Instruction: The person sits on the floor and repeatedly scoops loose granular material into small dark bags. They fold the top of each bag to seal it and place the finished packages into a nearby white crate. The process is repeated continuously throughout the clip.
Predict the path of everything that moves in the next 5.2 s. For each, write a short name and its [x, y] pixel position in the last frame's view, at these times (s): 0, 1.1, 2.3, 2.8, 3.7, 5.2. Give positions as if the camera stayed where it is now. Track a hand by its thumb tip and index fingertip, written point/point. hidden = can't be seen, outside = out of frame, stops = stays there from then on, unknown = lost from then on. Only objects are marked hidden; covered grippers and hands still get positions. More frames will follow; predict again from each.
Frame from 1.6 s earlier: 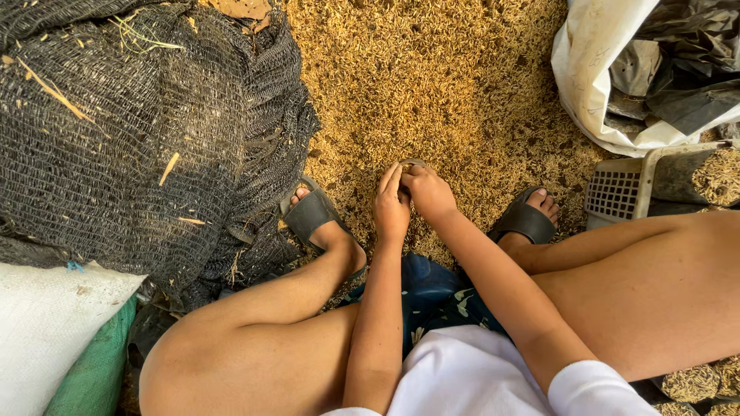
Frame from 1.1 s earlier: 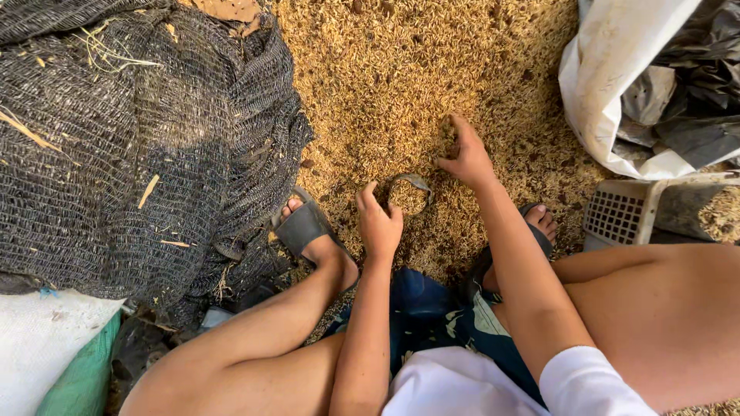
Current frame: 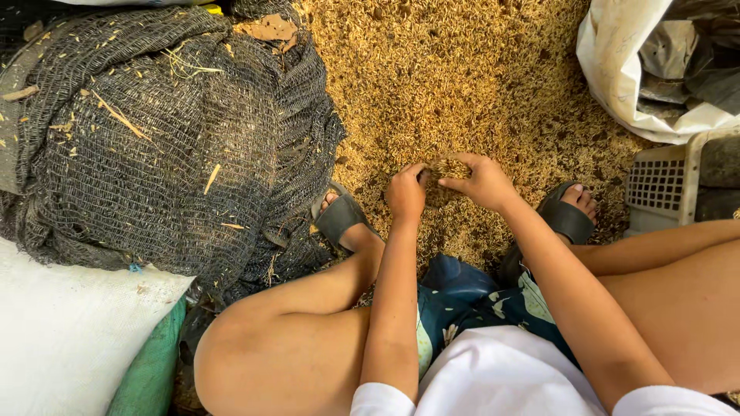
left hand: [426, 171]/[425, 164] [422, 171]/[423, 164] [423, 174]/[422, 167] [423, 174]/[419, 172] [433, 178]/[430, 179] [432, 192]/[433, 203]
right hand: [442, 184]/[445, 158] [452, 186]/[456, 170] [451, 174]/[446, 160] [437, 226]/[439, 171] [452, 204]/[437, 180] [450, 220]/[436, 197]

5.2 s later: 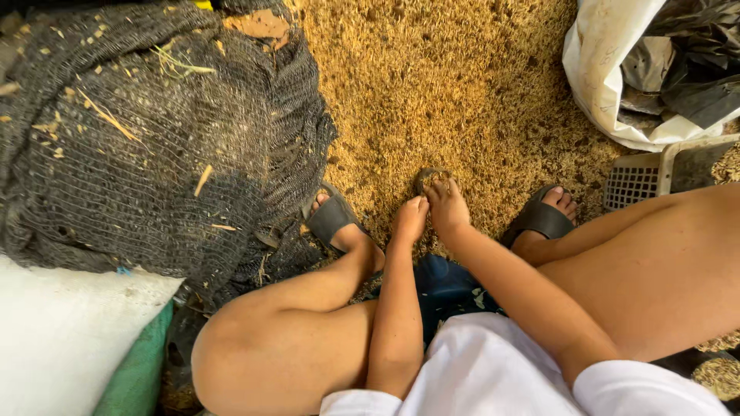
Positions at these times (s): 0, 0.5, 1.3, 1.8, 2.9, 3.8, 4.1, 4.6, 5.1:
black nursery bag filled with rice husks: [432, 185] [438, 188] [433, 185] [430, 187] [430, 194] [441, 192] [428, 208] [434, 192] [431, 191]
left hand: [425, 197]/[426, 207] [439, 165]/[435, 159] [426, 167]/[429, 163] [412, 165]/[416, 177] [437, 177]/[436, 175] [440, 176]/[442, 172] [426, 170]/[421, 161] [426, 188]/[412, 180] [404, 188]/[388, 190]
right hand: [442, 225]/[429, 202] [425, 228]/[438, 183] [429, 224]/[428, 185] [440, 201]/[451, 181] [425, 225]/[426, 188] [428, 231]/[432, 193] [437, 222]/[429, 193] [437, 229]/[428, 195] [461, 181]/[463, 165]

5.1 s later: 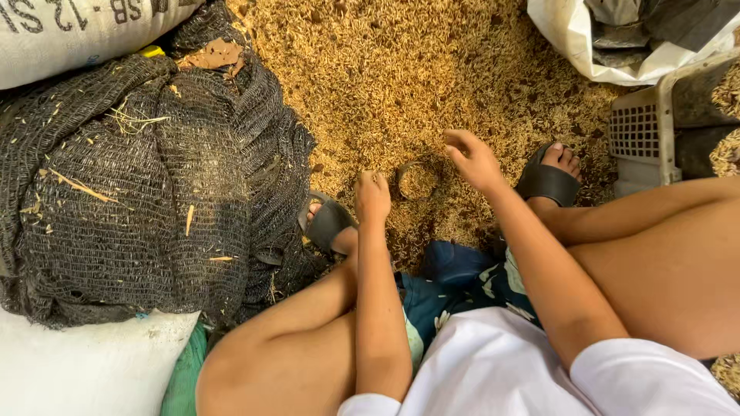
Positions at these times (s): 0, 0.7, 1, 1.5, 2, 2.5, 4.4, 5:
left hand: [388, 183]/[375, 186] [458, 206]/[433, 198] [465, 182]/[446, 172] [401, 172]/[400, 164] [417, 183]/[406, 171] [406, 186]/[399, 181] [403, 199]/[401, 201] [414, 225]/[410, 231]
right hand: [443, 166]/[443, 147] [450, 185]/[447, 184] [468, 164]/[460, 160] [409, 178]/[403, 158] [418, 178]/[416, 163] [423, 177]/[416, 163] [507, 79]/[492, 54] [464, 173]/[480, 163]

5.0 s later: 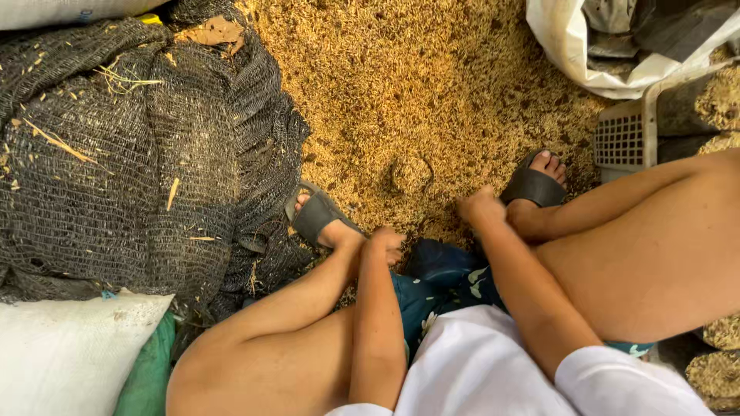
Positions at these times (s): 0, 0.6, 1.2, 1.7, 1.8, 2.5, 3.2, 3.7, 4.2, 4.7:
black nursery bag filled with rice husks: [410, 176] [410, 176] [410, 176] [403, 193] [404, 197] [404, 186] [405, 184] [401, 183] [410, 190] [414, 190]
left hand: [405, 234]/[400, 240] [384, 213]/[361, 182] [377, 180]/[371, 169] [391, 198]/[386, 200] [389, 199]/[385, 205] [400, 197]/[399, 211] [401, 200]/[400, 210] [398, 204]/[400, 208] [395, 194]/[389, 198] [408, 186]/[399, 172]
right hand: [459, 186]/[475, 178] [421, 165]/[420, 165] [424, 173]/[419, 172] [414, 187]/[411, 164] [404, 206]/[398, 179] [414, 214]/[419, 171] [410, 184]/[411, 165] [405, 195]/[405, 192] [420, 173]/[419, 176] [425, 179]/[428, 178]

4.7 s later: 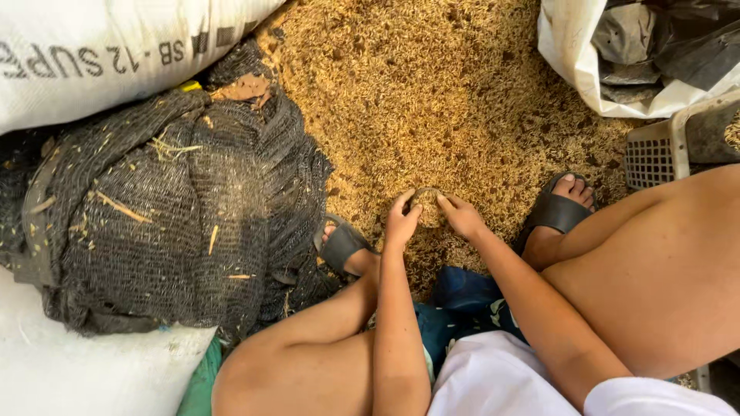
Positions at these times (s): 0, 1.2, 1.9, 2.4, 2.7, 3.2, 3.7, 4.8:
black nursery bag filled with rice husks: [429, 208] [468, 159] outside outside outside hidden hidden hidden
crumpled empty dark plastic bag: hidden hidden hidden hidden hidden hidden [639, 38] [430, 164]
left hand: [420, 205]/[412, 193] [446, 150]/[445, 138] [425, 188]/[430, 184] [452, 216]/[441, 204] [446, 213]/[438, 203] [419, 221]/[409, 211] [423, 223]/[414, 214] [410, 189]/[419, 185]
right hand: [436, 198]/[442, 196] [492, 148]/[490, 131] outside outside outside [697, 80]/[713, 39] [677, 44]/[677, 36] [456, 191]/[445, 185]

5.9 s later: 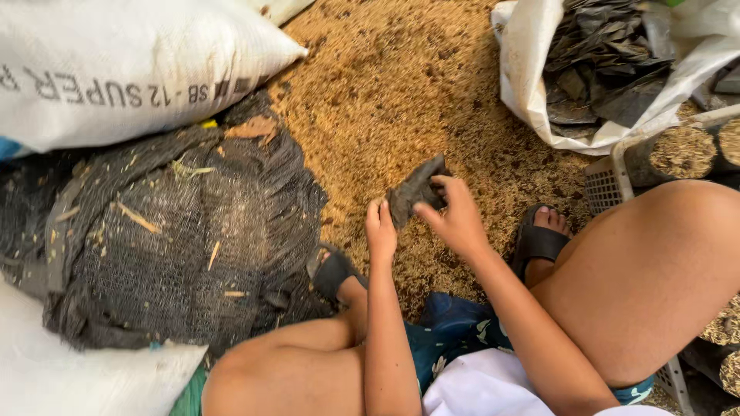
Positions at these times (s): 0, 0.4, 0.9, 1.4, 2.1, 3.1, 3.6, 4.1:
crumpled empty dark plastic bag: [416, 191] [400, 193] [462, 178] [252, 258] outside [329, 415] hidden hidden
left hand: [381, 204]/[385, 201] [363, 205]/[366, 200] [376, 200]/[374, 197] [216, 334]/[205, 330] outside [314, 395]/[332, 392] [220, 344]/[220, 334] [244, 291]/[240, 269]
right hand: [426, 205]/[438, 189] [432, 207]/[439, 193] [459, 178]/[467, 171] [420, 157]/[412, 151] [439, 159]/[430, 157] [457, 161]/[454, 156] [604, 64]/[635, 48] [648, 48]/[654, 36]

